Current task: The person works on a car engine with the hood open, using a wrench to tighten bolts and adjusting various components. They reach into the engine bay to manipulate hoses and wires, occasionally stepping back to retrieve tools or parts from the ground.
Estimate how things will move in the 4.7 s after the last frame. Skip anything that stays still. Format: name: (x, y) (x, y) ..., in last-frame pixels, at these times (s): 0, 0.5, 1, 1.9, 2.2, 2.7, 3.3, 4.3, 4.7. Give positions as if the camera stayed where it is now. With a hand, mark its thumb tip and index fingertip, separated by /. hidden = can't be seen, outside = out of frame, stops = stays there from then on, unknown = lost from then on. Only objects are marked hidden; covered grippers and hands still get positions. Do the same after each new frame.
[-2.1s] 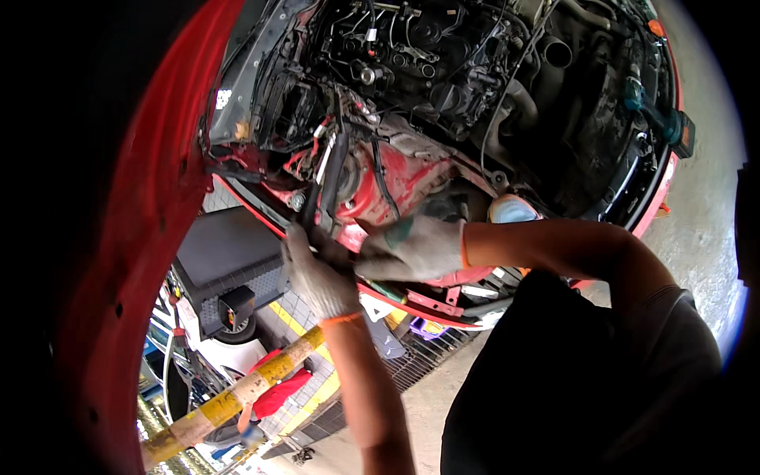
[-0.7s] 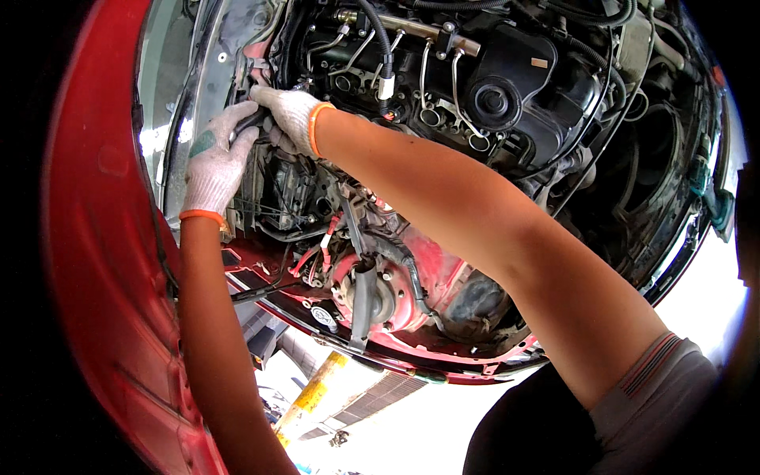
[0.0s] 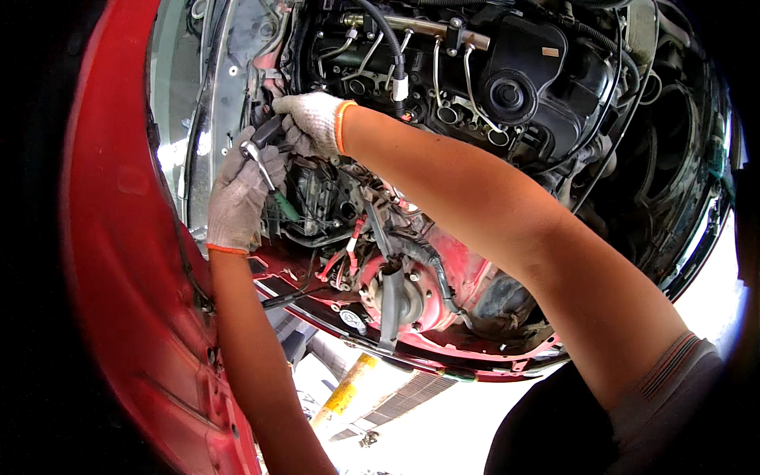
green-handled ratchet with socket extension: (255, 147) (258, 140) (268, 155) (254, 142) (255, 148) (266, 134) (272, 122) stops
left hand: (254, 159)/(254, 131) (247, 152)/(246, 125) (269, 171)/(257, 141) (265, 151)/(258, 143) (263, 153)/(258, 144) (262, 148)/(255, 132) (274, 138)/(267, 113) (265, 118)/(274, 120) (264, 106)/(271, 105)
right hand: (271, 103)/(281, 114) (273, 100)/(287, 111) (275, 112)/(285, 124) (270, 108)/(279, 123) (272, 112)/(279, 123) (273, 104)/(280, 122) (390, 143)/(387, 153) (462, 60)/(468, 54) (463, 64)/(468, 55)

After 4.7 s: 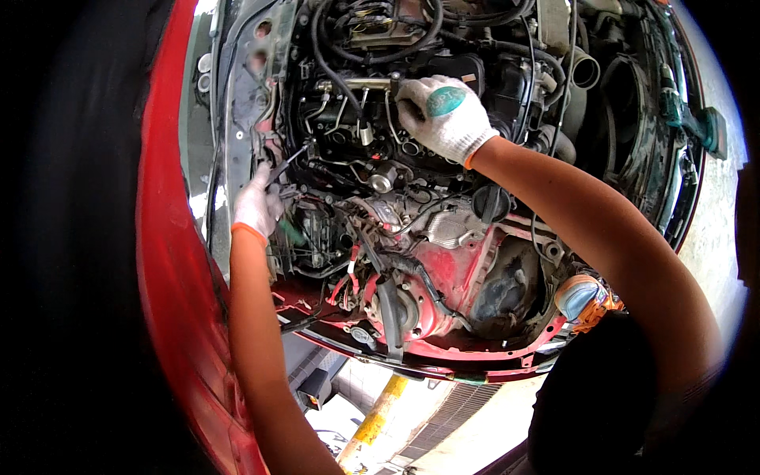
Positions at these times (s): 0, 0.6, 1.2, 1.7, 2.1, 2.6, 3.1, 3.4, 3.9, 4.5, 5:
green-handled ratchet with socket extension: (277, 173) (280, 174) (279, 168) (282, 168) (282, 175) (282, 177) (274, 170) (278, 258) (467, 398) (499, 374) (453, 352)
left hand: (266, 162)/(272, 161) (274, 169)/(272, 165) (288, 168)/(275, 156) (274, 163)/(271, 168) (251, 165)/(282, 159) (270, 168)/(265, 190) (270, 161)/(273, 164) (242, 241)/(261, 252) (473, 419)/(468, 403) (523, 379)/(503, 374) (472, 354)/(455, 345)
right hand: (404, 105)/(409, 97) (403, 104)/(409, 96) (407, 105)/(411, 97) (404, 104)/(409, 95) (407, 102)/(412, 97) (404, 101)/(409, 95) (406, 98)/(409, 90) (400, 89)/(408, 82) (368, 133)/(368, 129) (367, 129)/(370, 121) (377, 134)/(372, 127)

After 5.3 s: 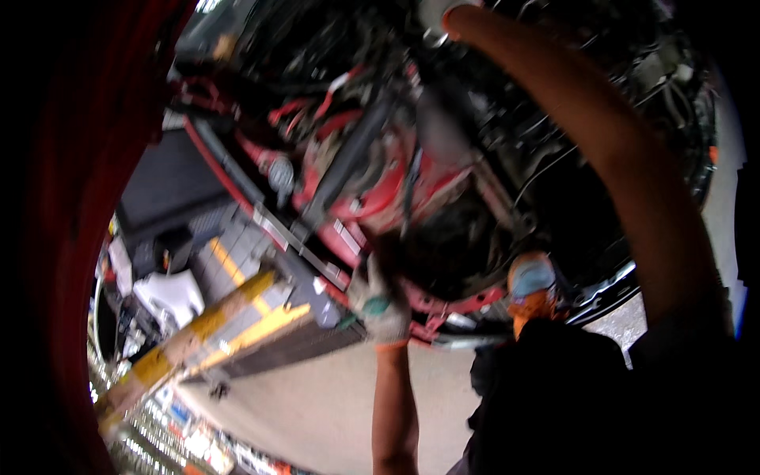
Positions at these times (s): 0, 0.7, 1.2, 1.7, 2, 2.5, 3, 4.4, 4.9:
green-handled ratchet with socket extension: (363, 261) (366, 264) (369, 272) (373, 278) (379, 276) stops
silver combination wrench: hidden hidden hidden hidden hidden hidden (608, 324) (589, 323) (615, 113)
left hand: (390, 275)/(370, 255) (378, 278)/(363, 257) (376, 284)/(361, 263) (373, 298)/(353, 276) (371, 325)/(349, 304) (375, 347)/(352, 330) (380, 350)/(365, 333) (452, 360)/(451, 349) (312, 307)/(309, 290)
right hand: (440, 20)/(441, 15) outside outside outside outside outside (662, 149)/(658, 129) (562, 319)/(555, 322) (606, 109)/(586, 76)

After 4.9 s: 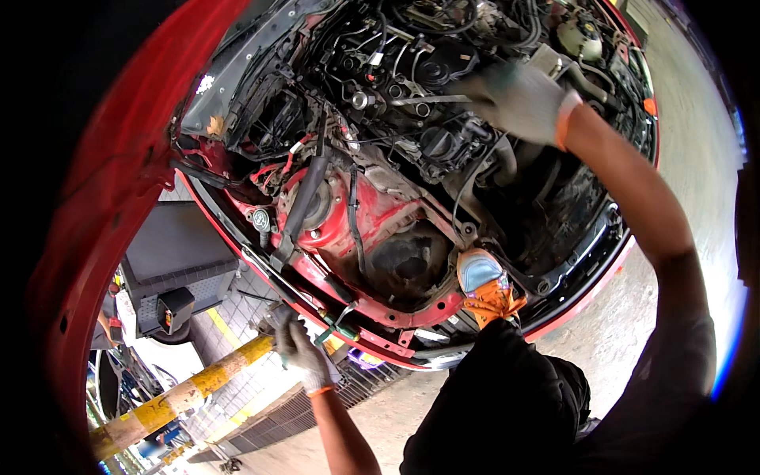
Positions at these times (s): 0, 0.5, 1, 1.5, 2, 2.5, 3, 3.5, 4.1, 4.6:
left hand: (294, 325)/(292, 313) (268, 295)/(268, 286) (314, 307)/(314, 296) (327, 324)/(327, 312) (317, 230)/(311, 213) (333, 181)/(317, 156) (338, 177)/(323, 152) (340, 179)/(326, 154) (341, 178)/(328, 156) (337, 182)/(319, 162)
right hand: (473, 106)/(457, 91) (403, 45)/(404, 47) (386, 51)/(388, 49) (390, 52)/(390, 53) (370, 63)/(366, 63) (367, 61)/(363, 58) (367, 66)/(363, 64) (309, 67)/(314, 72) (295, 75)/(295, 76) (291, 57)/(292, 60)

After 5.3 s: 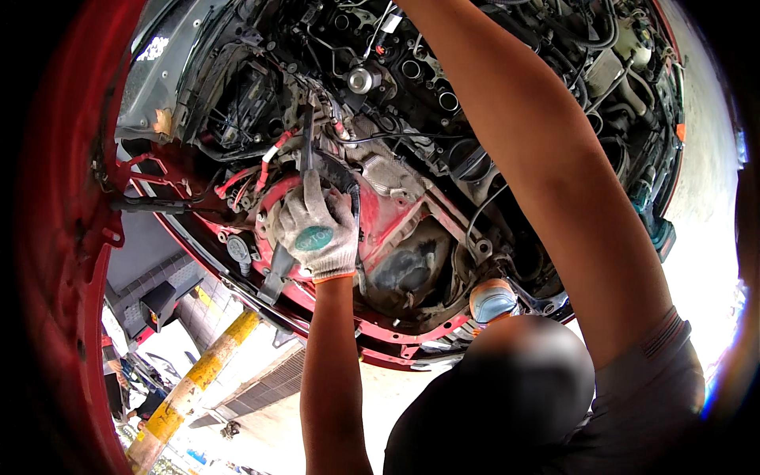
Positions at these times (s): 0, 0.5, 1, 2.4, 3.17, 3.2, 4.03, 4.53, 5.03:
left hand: (328, 194)/(311, 168) (337, 190)/(313, 166) (332, 193)/(314, 167) (323, 195)/(307, 171) (327, 193)/(308, 167) (327, 193)/(308, 167) (362, 52)/(340, 30) (355, 43)/(358, 41) (353, 40)/(358, 39)
right hand: outside outside outside (398, 44)/(395, 40) (384, 44)/(384, 40) (379, 42)/(379, 38) (323, 10)/outside outside outside

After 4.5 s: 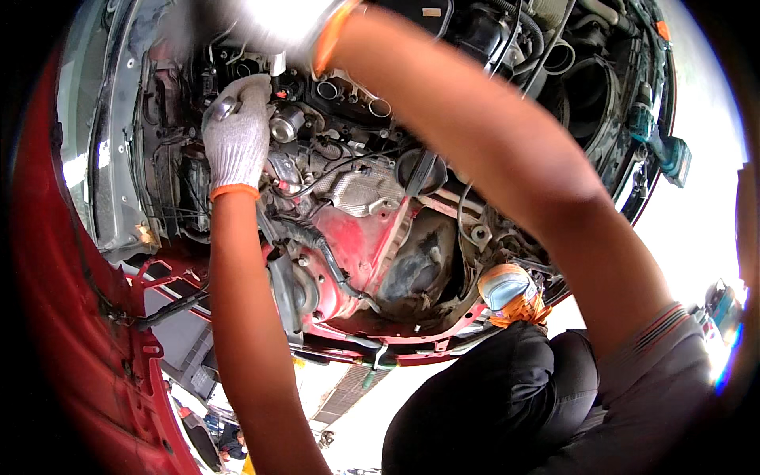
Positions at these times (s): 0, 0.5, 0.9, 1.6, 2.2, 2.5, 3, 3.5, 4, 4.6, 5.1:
silver combination wrench: (226, 108) (227, 103) (209, 132) (213, 122) (244, 127) (238, 134) (228, 143) (236, 147) (250, 120) stops
left hand: (264, 88)/(270, 80) (265, 81)/(273, 73) (235, 94)/(234, 84) (180, 107)/(196, 105) (209, 161)/(219, 142) (207, 174)/(216, 155) (211, 172)/(223, 188) (210, 169)/(205, 159) (214, 154)/(226, 129) (235, 147)/(227, 144) (241, 135)/(226, 142)
right hand: (179, 36)/(185, 29) (177, 13)/(194, 13) (201, 37)/(204, 48) (329, 2)/outside (325, 4)/outside (310, 12)/outside (307, 10)/outside (304, 10)/outside (303, 11)/outside (316, 13)/(316, 1) outside

